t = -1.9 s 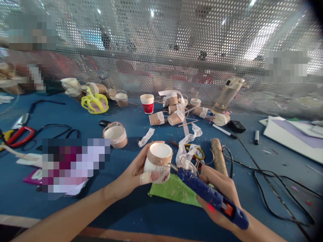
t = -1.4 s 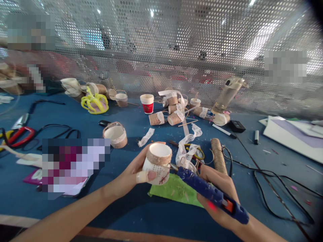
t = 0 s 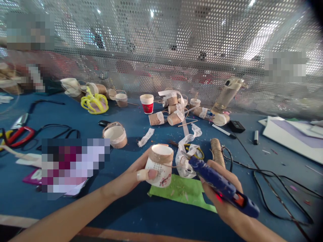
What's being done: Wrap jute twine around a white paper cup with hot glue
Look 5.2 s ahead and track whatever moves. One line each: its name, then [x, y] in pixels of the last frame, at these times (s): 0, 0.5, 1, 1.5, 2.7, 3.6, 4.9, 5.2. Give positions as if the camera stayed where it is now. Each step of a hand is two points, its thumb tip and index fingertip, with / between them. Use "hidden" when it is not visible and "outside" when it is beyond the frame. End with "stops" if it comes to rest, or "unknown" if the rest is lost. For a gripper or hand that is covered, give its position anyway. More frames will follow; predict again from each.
white printed paper cup with twine band: hidden [167, 172] [167, 174] [168, 177] [171, 182] [174, 193] [171, 184] [170, 184]
blue hot glue gun: [221, 185] [210, 180] [214, 175] [210, 171] [215, 153] [190, 115] [225, 97] outside
long clear glue stick: hidden hidden hidden hidden hidden hidden [195, 106] [218, 79]
twine-wrapped cup with lace trim: [175, 118] [175, 118] [175, 118] [175, 118] [175, 118] [175, 118] [172, 121] [158, 129]
right hand: [202, 180]/[210, 186] [186, 186]/[191, 178] [190, 177]/[197, 177] [187, 175]/[194, 175] [198, 156]/[201, 157] [191, 121]/[191, 116] [219, 102]/[225, 99] [274, 82]/[286, 78]

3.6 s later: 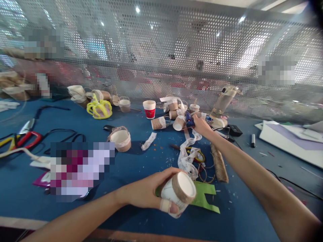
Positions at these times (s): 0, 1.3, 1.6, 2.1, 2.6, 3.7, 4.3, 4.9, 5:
white printed paper cup with twine band: [178, 194] [175, 185] [174, 185] [188, 198] [186, 203] stops
blue hot glue gun: [190, 120] [222, 103] [306, 81] [226, 156] [219, 175] [227, 146] [238, 154] stops
long clear glue stick: hidden [195, 112] [215, 89] [166, 150] [162, 152] [182, 175] [179, 175] [177, 182] [177, 181]
twine-wrapped cup with lace trim: [179, 123] [174, 126] [161, 133] stops
left hand: [177, 220]/[187, 178] [177, 205]/[183, 168] [176, 207]/[182, 168] [175, 201]/[186, 173] [169, 168]/[175, 152] [171, 182]/[185, 173] [169, 183]/[182, 175] [174, 188]/[184, 182] [174, 187]/[184, 182]
right hand: [191, 126]/[191, 121] [217, 108]/[222, 105] [262, 92]/[271, 88] [205, 154]/[211, 154] [196, 172]/[202, 169] [209, 161]/[219, 148] [210, 157]/[220, 148] [208, 158]/[219, 149] [208, 159]/[220, 150]

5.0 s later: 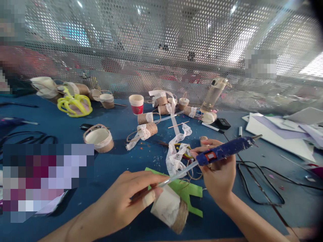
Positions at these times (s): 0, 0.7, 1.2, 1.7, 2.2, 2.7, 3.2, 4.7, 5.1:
white printed paper cup with twine band: [170, 209] [170, 209] [170, 209] [170, 209] [170, 209] [170, 209] [170, 209] [152, 167] [148, 158]
blue hot glue gun: [225, 150] [218, 151] [215, 149] [219, 152] [217, 154] [206, 148] [191, 142] [198, 142] [199, 147]
long clear glue stick: [161, 184] [156, 183] [164, 184] [161, 186] [162, 186] [162, 196] [156, 199] [244, 186] [253, 187]
left hand: [158, 193]/[170, 185] [158, 188]/[168, 182] [164, 187]/[170, 196] [163, 190]/[163, 193] [163, 190]/[158, 195] [168, 201]/[163, 202] [168, 192]/[164, 192] [154, 170]/[154, 158] [151, 156]/[145, 149]
right hand: [196, 157]/[207, 147] [193, 160]/[203, 150] [194, 160]/[200, 149] [195, 159]/[203, 152] [194, 162]/[201, 153] [191, 163]/[195, 150] [188, 160]/[188, 147] [195, 149]/[187, 143] [193, 154]/[188, 153]

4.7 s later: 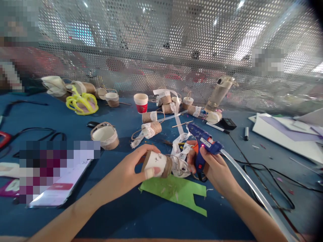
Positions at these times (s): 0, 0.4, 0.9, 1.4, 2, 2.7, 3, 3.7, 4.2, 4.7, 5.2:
white printed paper cup with twine band: [157, 165] [153, 155] [158, 161] [163, 173] [156, 161] [168, 175] [170, 172] [168, 190] [153, 166] stops
blue hot glue gun: [203, 142] [205, 146] [206, 148] [204, 149] [208, 150] [204, 162] [208, 159] [205, 163] [208, 175] [207, 187] [205, 190]
long clear glue stick: [252, 188] [263, 188] [251, 194] [250, 195] [263, 186] [256, 201] [263, 196] [260, 190] [261, 198] [257, 212] [253, 216]
left hand: [159, 168]/[159, 156] [156, 154]/[150, 147] [161, 162]/[155, 147] [167, 181]/[166, 150] [148, 149]/[152, 149] [167, 169]/[169, 157] [161, 157]/[164, 155] [166, 177]/[174, 169] [149, 153]/[163, 153] [153, 158]/[163, 153] [156, 157]/[161, 151]
right hand: [201, 148]/[192, 142] [198, 153]/[193, 152] [186, 163]/[189, 153] [181, 167]/[187, 155] [198, 155]/[193, 161] [182, 174]/[189, 172] [185, 173]/[194, 171] [186, 179]/[192, 178] [189, 179]/[198, 182] [192, 186]/[203, 191] [193, 184]/[204, 191]

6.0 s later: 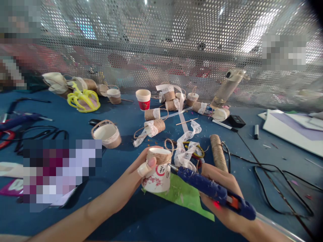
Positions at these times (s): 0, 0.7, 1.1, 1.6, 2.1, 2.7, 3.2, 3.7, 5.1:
white printed paper cup with twine band: [157, 170] [155, 168] [165, 189] [164, 181] [164, 179] [167, 181] [167, 182] [169, 183] [157, 175]
blue hot glue gun: [214, 191] [221, 179] [226, 179] [220, 182] [212, 170] [211, 169] [209, 168] [207, 167] [218, 159]
long clear glue stick: [283, 229] [289, 214] [288, 230] [284, 232] [277, 218] [278, 221] [281, 221] [280, 221] [284, 212]
left hand: [156, 156]/[165, 152] [149, 152]/[164, 155] [169, 176]/[176, 170] [169, 168]/[171, 165] [167, 166]/[169, 159] [166, 168]/[170, 160] [164, 169]/[170, 161] [166, 170]/[171, 161] [156, 155]/[167, 156]
right hand: [201, 183]/[212, 194] [202, 179]/[210, 185] [194, 178]/[198, 170] [191, 184]/[197, 183] [187, 177]/[193, 177] [186, 176]/[193, 179] [185, 177]/[194, 179] [185, 177]/[195, 179] [195, 162]/[199, 161]

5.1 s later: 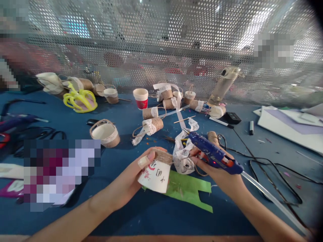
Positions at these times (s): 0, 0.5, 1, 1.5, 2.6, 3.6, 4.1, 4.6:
white printed paper cup with twine band: [156, 171] [165, 196] [159, 194] [154, 175] [157, 166] [157, 164] stops
blue hot glue gun: [215, 153] [208, 153] [196, 159] hidden [212, 182] [211, 182] [210, 183] [208, 179]
long clear glue stick: [274, 199] [270, 205] [261, 201] hidden [271, 211] [272, 212] [273, 214] [271, 209]
left hand: [155, 152]/[165, 153] [169, 171]/[179, 174] [154, 162]/[177, 158] [146, 152]/[164, 143] [151, 151]/[160, 147] [151, 152]/[159, 144] [150, 151]/[160, 143] [148, 148]/[160, 145]
right hand: [193, 157]/[196, 156] [188, 156]/[193, 156] [180, 168]/[184, 165] unknown

